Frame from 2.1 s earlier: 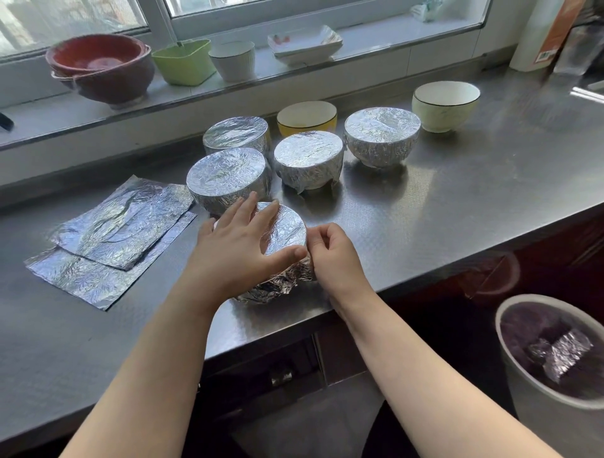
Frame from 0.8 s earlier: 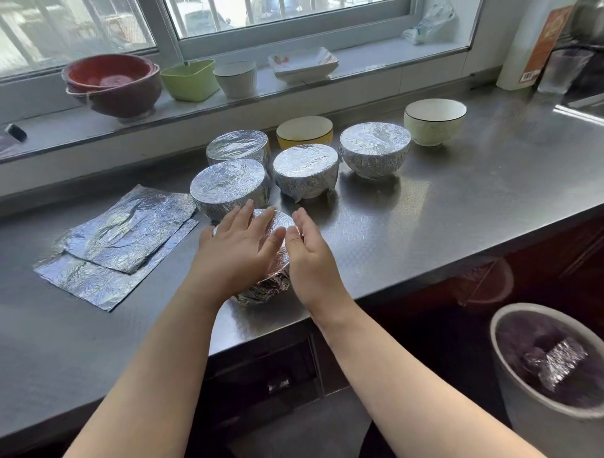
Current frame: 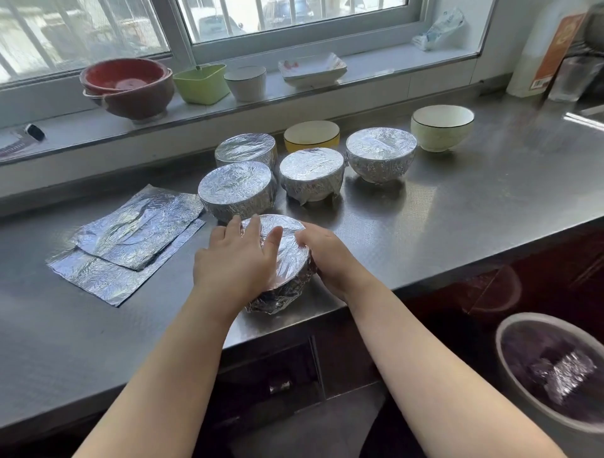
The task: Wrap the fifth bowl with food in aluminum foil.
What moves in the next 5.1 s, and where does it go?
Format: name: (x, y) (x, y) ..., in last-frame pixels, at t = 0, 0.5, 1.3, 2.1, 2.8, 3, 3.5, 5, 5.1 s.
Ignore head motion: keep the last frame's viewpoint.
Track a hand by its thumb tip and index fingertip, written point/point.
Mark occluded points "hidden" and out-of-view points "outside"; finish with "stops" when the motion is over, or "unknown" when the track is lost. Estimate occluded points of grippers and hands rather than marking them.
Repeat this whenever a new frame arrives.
foil-covered bowl: (273, 262) (276, 262) (277, 262) (276, 263) (275, 263) (274, 262) (282, 263) (288, 261) (289, 261)
left hand: (277, 227)/(256, 210) (280, 231)/(277, 209) (281, 230)/(280, 211) (283, 231)/(279, 212) (282, 232)/(279, 213) (280, 229)/(271, 212) (267, 232)/(249, 210) (285, 231)/(280, 213) (285, 230)/(280, 212)
right hand: (297, 239)/(279, 239) (314, 233)/(306, 227) (311, 234)/(309, 248) (299, 254)/(295, 245) (301, 235)/(305, 214) (295, 233)/(292, 215) (328, 205)/(319, 208) (313, 237)/(311, 224) (331, 222)/(322, 217)

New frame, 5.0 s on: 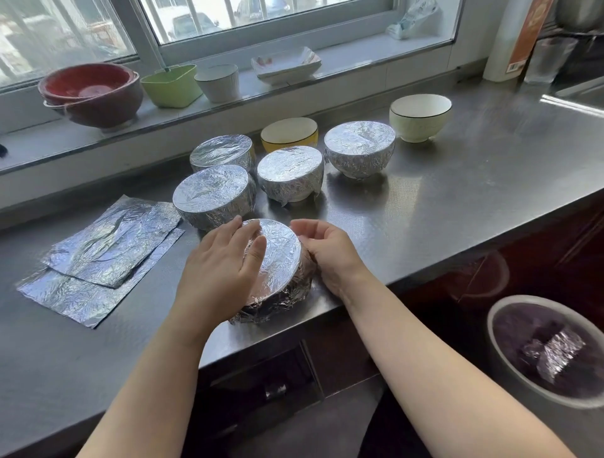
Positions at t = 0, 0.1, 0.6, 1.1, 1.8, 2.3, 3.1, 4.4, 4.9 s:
left hand: (262, 238)/(258, 217) (261, 237)/(257, 216) (262, 239)/(258, 217) (263, 240)/(257, 217) (263, 240)/(258, 217) (263, 241)/(257, 218) (260, 234)/(251, 218) (259, 226)/(260, 208) (250, 225)/(251, 206)
right hand: (295, 239)/(292, 227) (312, 223)/(302, 219) (302, 235)/(296, 245) (298, 233)/(297, 250) (301, 239)/(301, 251) (300, 252)/(299, 256) (295, 217)/(266, 232) (307, 236)/(287, 239) (294, 234)/(278, 243)

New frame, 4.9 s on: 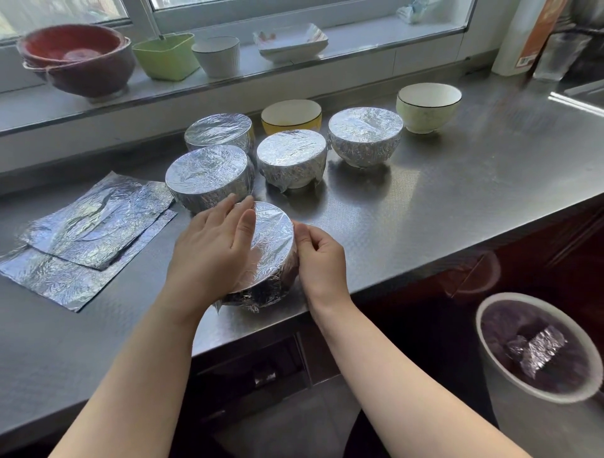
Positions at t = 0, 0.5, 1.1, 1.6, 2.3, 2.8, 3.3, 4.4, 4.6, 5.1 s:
foil-covered bowl: (258, 253) (254, 253) (246, 257) (249, 256) stops
left hand: (250, 211)/(250, 190) (244, 209)/(245, 191) (240, 204)/(238, 193) (246, 208)/(237, 193) (247, 220)/(226, 200) (235, 217)/(211, 202) (248, 226)/(253, 201) (245, 220)/(253, 202) stops
right hand: (295, 223)/(278, 231) (291, 232)/(281, 227) (268, 254)/(271, 225) (329, 231)/(321, 202) (282, 220)/(280, 208) (294, 231)/(285, 222) (290, 226)/(278, 215) (288, 232)/(286, 226) (287, 235)/(282, 232) (280, 237)/(278, 234)

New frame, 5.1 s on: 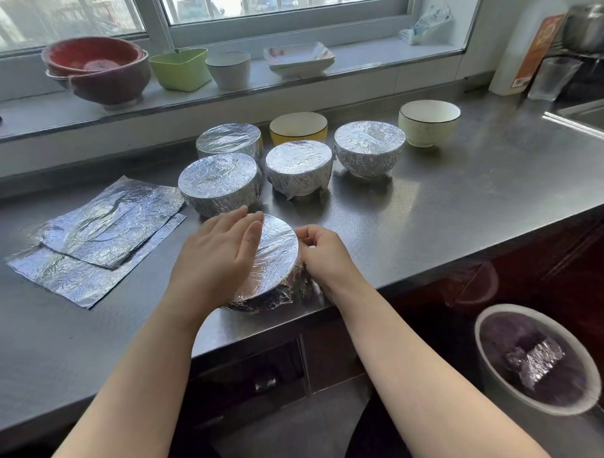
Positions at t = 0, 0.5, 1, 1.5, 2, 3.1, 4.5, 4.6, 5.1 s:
left hand: (258, 223)/(262, 208) (257, 220)/(253, 206) (270, 223)/(245, 208) (252, 229)/(233, 202) (257, 233)/(255, 204) (254, 230)/(251, 206) (250, 229)/(238, 209) (255, 227)/(240, 209) (249, 241)/(227, 216)
right hand: (287, 241)/(286, 238) (290, 243)/(283, 246) (291, 226)/(282, 212) (296, 227)/(285, 213) (305, 224)/(291, 235) (291, 244)/(282, 236) (275, 233)/(301, 214) (274, 233)/(300, 212) (312, 219)/(296, 214)

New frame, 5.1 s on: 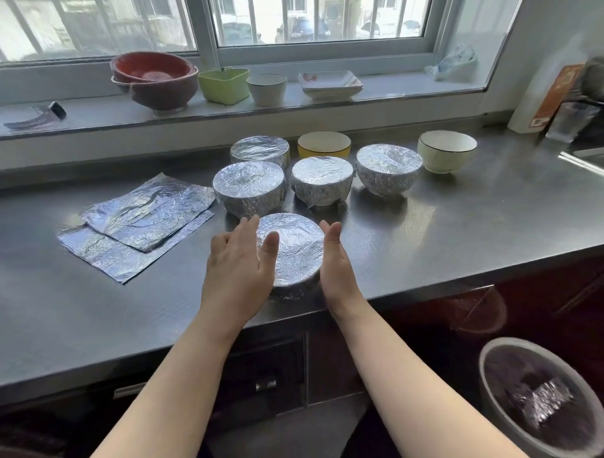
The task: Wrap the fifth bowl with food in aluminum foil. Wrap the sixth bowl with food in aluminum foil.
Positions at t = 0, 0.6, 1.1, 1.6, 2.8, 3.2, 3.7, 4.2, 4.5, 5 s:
foil-covered bowl: (287, 253) (287, 254) (307, 248) (380, 215) (402, 202) stops
cream bowl with dark rim: (446, 151) (446, 151) (446, 151) (446, 151) (446, 151) (446, 148) (443, 141) (345, 117) (286, 179) (254, 244)
left hand: (276, 234)/(257, 213) (294, 300)/(249, 219) (319, 290)/(268, 217) (399, 244)/(354, 181) (389, 180)/(376, 149) (372, 155)/(362, 130) (344, 136)/(335, 124) (294, 101)/(309, 107) (242, 167)/(257, 173) (210, 236)/(220, 233)
right hand: (333, 223)/(317, 219) (286, 287)/(331, 228) (309, 271)/(335, 223) (418, 184)/(389, 198) (444, 159)/(436, 188) (450, 145)/(450, 157) (444, 144)/(446, 153) (378, 117)/(369, 130) (320, 169)/(311, 185) (284, 248)/(273, 247)

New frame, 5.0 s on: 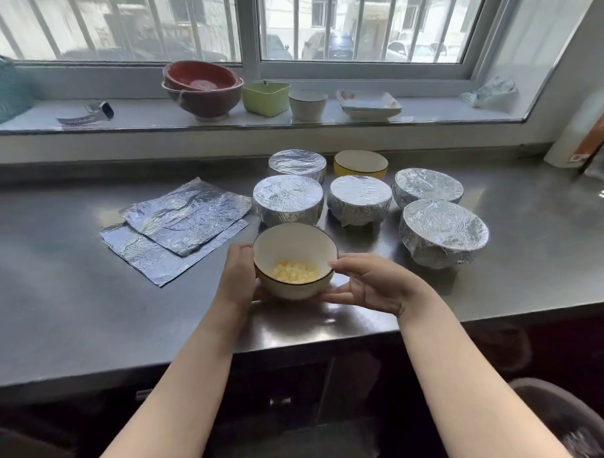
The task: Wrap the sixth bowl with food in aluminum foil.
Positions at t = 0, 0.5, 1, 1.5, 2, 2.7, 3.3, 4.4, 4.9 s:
aluminum foil sheet: (187, 215) (187, 215) (186, 206) (230, 147) (309, 233) (299, 249) (294, 251) (297, 265) (297, 270)
left hand: (252, 249)/(261, 246) (198, 248)/(204, 224) (187, 230)/(192, 223) (202, 157)/(207, 143) (283, 252)/(299, 236) (302, 248)/(306, 224) (300, 251)/(293, 218) (311, 278)/(290, 228) (306, 303)/(285, 230)
right hand: (326, 269)/(313, 265) (321, 251)/(313, 256) (328, 246)/(318, 251) (352, 223)/(336, 233) (385, 205)/(380, 217) (362, 237)/(371, 218) (288, 277)/(302, 217) (298, 296)/(299, 222) (303, 308)/(291, 223)

